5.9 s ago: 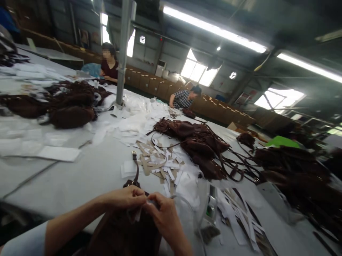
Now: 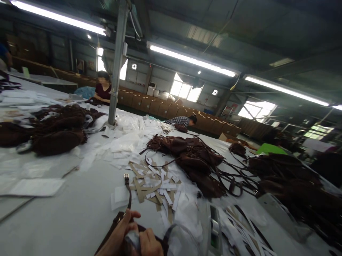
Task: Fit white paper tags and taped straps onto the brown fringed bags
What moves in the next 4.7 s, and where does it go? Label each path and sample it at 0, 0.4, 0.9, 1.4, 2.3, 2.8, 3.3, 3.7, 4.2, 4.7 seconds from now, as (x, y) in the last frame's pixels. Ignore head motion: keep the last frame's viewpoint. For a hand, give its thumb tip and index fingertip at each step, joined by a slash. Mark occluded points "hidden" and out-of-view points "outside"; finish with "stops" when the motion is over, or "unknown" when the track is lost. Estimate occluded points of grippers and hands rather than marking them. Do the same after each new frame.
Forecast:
brown bag strap in white paper sleeve: (132, 240) (134, 233) (135, 238) (136, 223) (128, 214) (131, 210) (134, 205) (143, 199) (155, 158) (143, 140)
left hand: (134, 210)/(139, 216) (138, 203)/(138, 209) (140, 213)/(141, 211) (126, 195)/(134, 198) (124, 186)/(130, 198) unknown
right hand: (129, 243)/(133, 228) (129, 235)/(136, 224) (138, 229)/(134, 230) (135, 228)/(136, 227) unknown

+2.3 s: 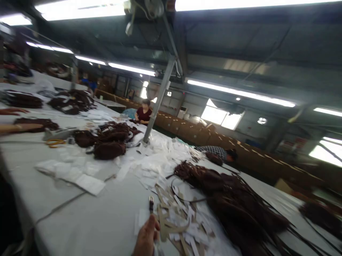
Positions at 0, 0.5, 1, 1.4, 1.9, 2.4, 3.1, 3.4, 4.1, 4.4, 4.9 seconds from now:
brown bag strap in white paper sleeve: (157, 250) (160, 245) (163, 241) (178, 238) (200, 196) (193, 176) (139, 173) outside (161, 250) outside outside

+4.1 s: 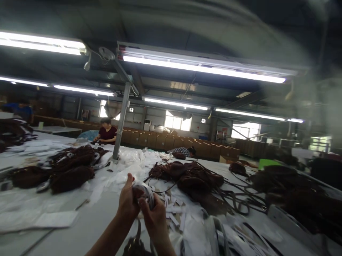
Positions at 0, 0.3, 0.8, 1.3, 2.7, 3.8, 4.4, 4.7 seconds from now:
brown bag strap in white paper sleeve: (143, 194) (147, 203) (147, 202) (145, 216) (150, 203) (145, 224) (153, 234) (154, 229)
left hand: (133, 173)/(134, 179) (136, 183)/(140, 189) (147, 179)/(145, 186) (155, 218)/(152, 216) (148, 179)/(153, 183) (157, 219)/(155, 218) (157, 209)/(157, 215) (155, 206)/(155, 214)
right hand: (142, 196)/(143, 198) (150, 203)/(148, 206) (144, 207)/(148, 209) (145, 225)/(145, 217) (150, 202)/(151, 206) (149, 231)/(150, 226) (155, 229)/(157, 235) (153, 239)/(157, 223)

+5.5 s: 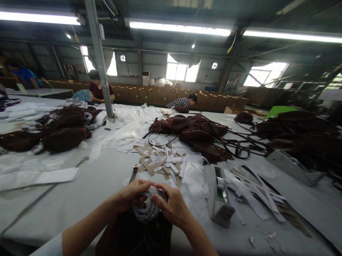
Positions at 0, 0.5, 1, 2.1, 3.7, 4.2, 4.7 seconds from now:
brown bag strap in white paper sleeve: (147, 206) (124, 206) (128, 175) (144, 199) hidden hidden (152, 202)
left hand: (152, 182)/(158, 190) (130, 182)/(137, 188) (133, 161)/(136, 160) (153, 186)/(156, 182) unknown
right hand: (154, 195)/(153, 187) (157, 184)/(167, 197) (157, 174)/(157, 183) (145, 199)/(149, 192) unknown

